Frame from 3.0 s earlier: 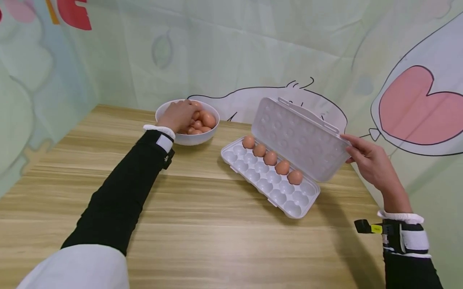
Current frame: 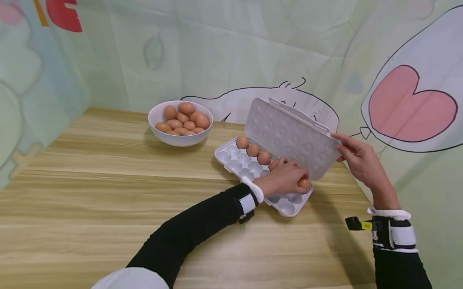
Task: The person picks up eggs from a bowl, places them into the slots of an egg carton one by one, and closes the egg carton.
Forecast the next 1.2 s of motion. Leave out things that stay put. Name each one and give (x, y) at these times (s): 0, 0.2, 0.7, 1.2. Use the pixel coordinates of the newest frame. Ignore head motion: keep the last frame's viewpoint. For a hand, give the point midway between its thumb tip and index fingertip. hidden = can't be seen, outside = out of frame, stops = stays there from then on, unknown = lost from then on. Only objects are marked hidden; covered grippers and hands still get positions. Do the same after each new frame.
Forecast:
left hand: (296, 184) (297, 184) (300, 182) (282, 176)

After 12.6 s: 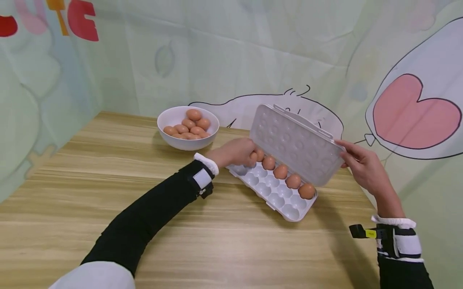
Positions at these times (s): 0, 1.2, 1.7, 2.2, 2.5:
left hand: (240, 158) (242, 161) (250, 160) (242, 143) (223, 128)

